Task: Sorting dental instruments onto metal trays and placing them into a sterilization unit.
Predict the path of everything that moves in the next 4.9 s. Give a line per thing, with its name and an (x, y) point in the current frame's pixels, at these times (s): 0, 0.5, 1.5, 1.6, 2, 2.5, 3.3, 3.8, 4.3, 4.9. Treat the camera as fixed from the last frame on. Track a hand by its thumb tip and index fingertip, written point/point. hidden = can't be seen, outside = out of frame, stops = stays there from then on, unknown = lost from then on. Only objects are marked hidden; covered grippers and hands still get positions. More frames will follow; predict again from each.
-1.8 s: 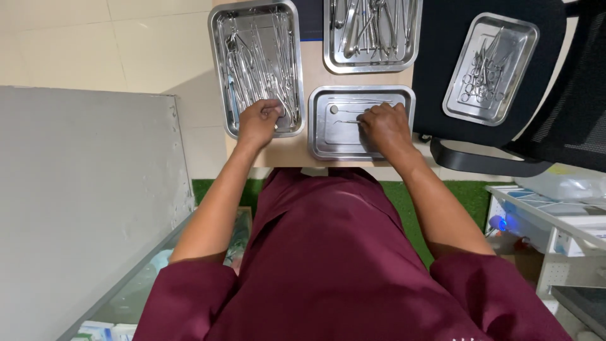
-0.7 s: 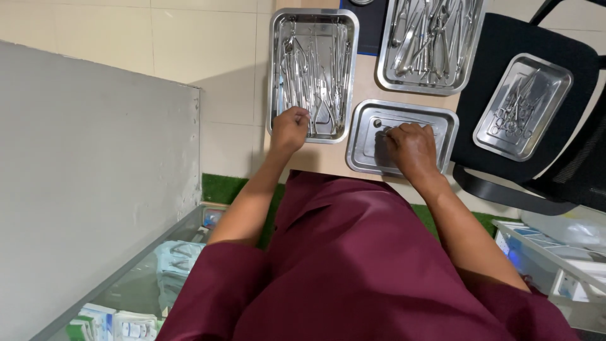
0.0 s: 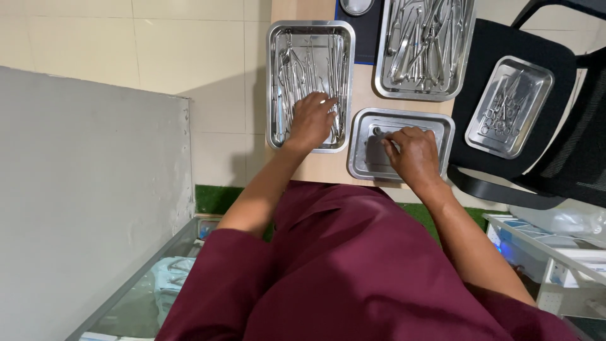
left hand: (332, 114)/(333, 101) (342, 115)/(336, 90) (342, 117)/(339, 92) (342, 117)/(339, 92) (340, 121)/(335, 92) (342, 114)/(321, 84) (332, 129)/(308, 103) (334, 126)/(309, 101) (326, 125)/(307, 99) (310, 122)/(303, 105)

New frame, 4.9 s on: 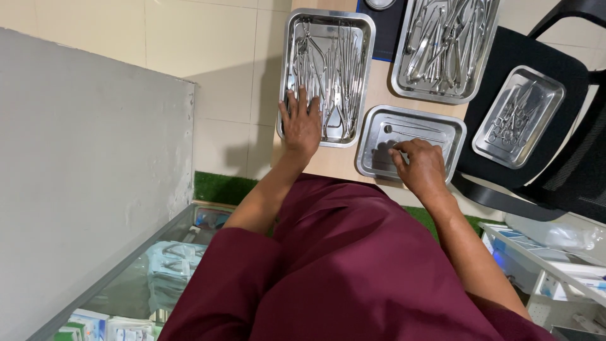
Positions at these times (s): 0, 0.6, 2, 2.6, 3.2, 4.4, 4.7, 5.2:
shallow steel tray: (410, 146) (410, 146) (410, 146) (410, 146) (410, 146) (411, 147) (413, 149) (464, 142)
double-ended dental explorer: hidden hidden (410, 145) (410, 145) (410, 145) (410, 145) (410, 145) (458, 139)
slim angled dental probe: hidden hidden (320, 122) (386, 157) (409, 154) (409, 156) (409, 156) (454, 153)
left hand: (321, 114)/(315, 97) (312, 103)/(309, 103) (332, 118)/(323, 129) (383, 164)/(381, 162) (363, 166)/(353, 159) (363, 153)/(356, 138) (367, 157)/(359, 146) (403, 138)/(399, 130)
right hand: (391, 152)/(396, 149) (392, 155)/(398, 152) (397, 156)/(403, 155) (403, 165)/(403, 160) (428, 158)/(423, 156) (447, 157)/(459, 154) (449, 158)/(458, 158) (514, 159)/(519, 159)

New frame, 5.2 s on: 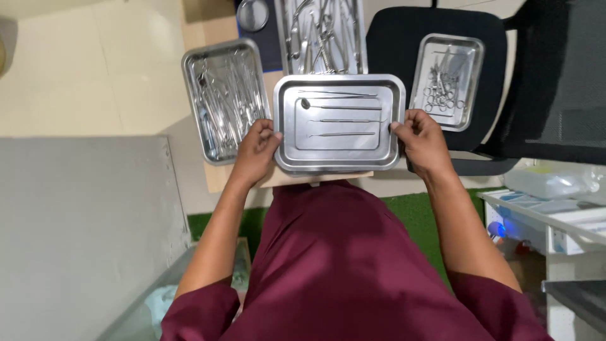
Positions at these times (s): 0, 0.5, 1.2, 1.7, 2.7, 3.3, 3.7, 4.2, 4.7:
shallow steel tray: (339, 123) (386, 147) (453, 321) outside outside outside outside outside outside
double-ended dental explorer: (347, 121) (393, 147) (448, 314) outside outside outside outside hidden hidden
slim angled dental probe: (342, 134) (380, 162) (432, 315) outside outside outside outside hidden hidden
left hand: (280, 135)/(277, 129) (311, 124)/(315, 116) (438, 249)/(431, 248) outside outside outside outside outside outside
right hand: (393, 125)/(399, 123) (453, 188)/(457, 176) outside outside outside outside outside outside outside

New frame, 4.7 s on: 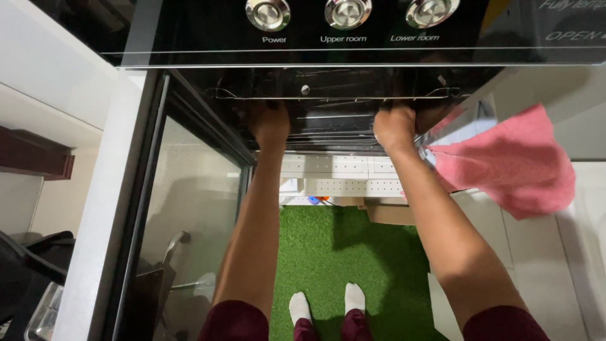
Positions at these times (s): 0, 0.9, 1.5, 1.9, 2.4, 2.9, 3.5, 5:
shallow steel tray: (333, 106) (331, 105) (334, 106) (335, 104) (333, 105) (333, 124) (336, 130) hidden
left hand: (279, 95)/(267, 97) (287, 107)/(283, 100) (290, 108)/(287, 103) (288, 110)/(286, 103) (290, 104)/(278, 94) (315, 119)/(293, 110) (314, 134)/(308, 131) outside
right hand: (385, 106)/(390, 87) (378, 105)/(386, 103) (379, 108)/(383, 107) (371, 113)/(385, 99) (367, 112)/(375, 109) (366, 122)/(377, 112) (346, 146)/(356, 135) outside

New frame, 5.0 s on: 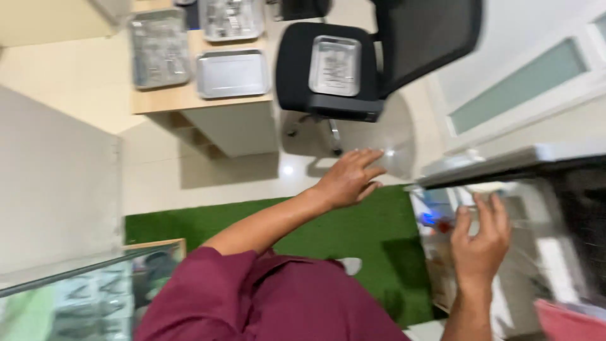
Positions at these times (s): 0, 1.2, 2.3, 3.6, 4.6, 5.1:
steel dental tweezers: hidden hidden hidden (127, 18) (215, 35) (217, 41)
left hand: (379, 190)/(383, 175) (169, 64)/(165, 59) (152, 56)/(146, 53) (132, 30)/(133, 32) (156, 63)/(158, 66) (151, 68)/(151, 71)
right hand: (463, 208)/(476, 198) (207, 43)/(209, 32) (148, 29)/(153, 27) (163, 31)/(168, 27) (236, 46)/(230, 43) (237, 52)/(232, 48)

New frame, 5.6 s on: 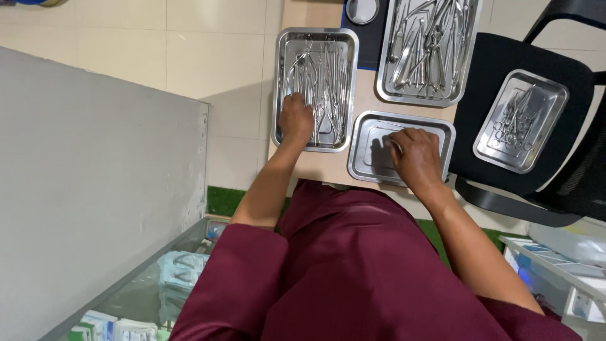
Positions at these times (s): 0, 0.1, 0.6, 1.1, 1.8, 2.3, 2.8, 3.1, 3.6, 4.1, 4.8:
dental mouth mirror: hidden hidden (288, 90) (283, 85) (331, 98) (342, 89) (368, 86) (378, 94) (389, 100) (399, 146) (396, 142)
hooked steel dental probe: hidden hidden hidden (284, 95) (335, 112) (342, 109) (364, 113) (372, 119) (367, 127) (348, 143) (388, 160)
left hand: (308, 106)/(302, 99) (308, 103)/(300, 95) (301, 98)/(293, 93) (292, 96)/(288, 98) (333, 109)/(339, 110) (335, 110)/(339, 102) (311, 113)/(295, 101) (368, 120)/(371, 111) (364, 109)/(364, 107) (348, 137)/(344, 136) (379, 153)/(380, 157)
right hand: (391, 147)/(391, 139) (391, 147)/(392, 140) (387, 147)/(391, 142) (391, 149)/(395, 143) (341, 130)/(349, 123) (342, 121)/(344, 124) (364, 124)/(359, 130) (373, 130)/(365, 133) (387, 134)/(378, 136) (432, 152)/(424, 150) (426, 147)/(426, 144)

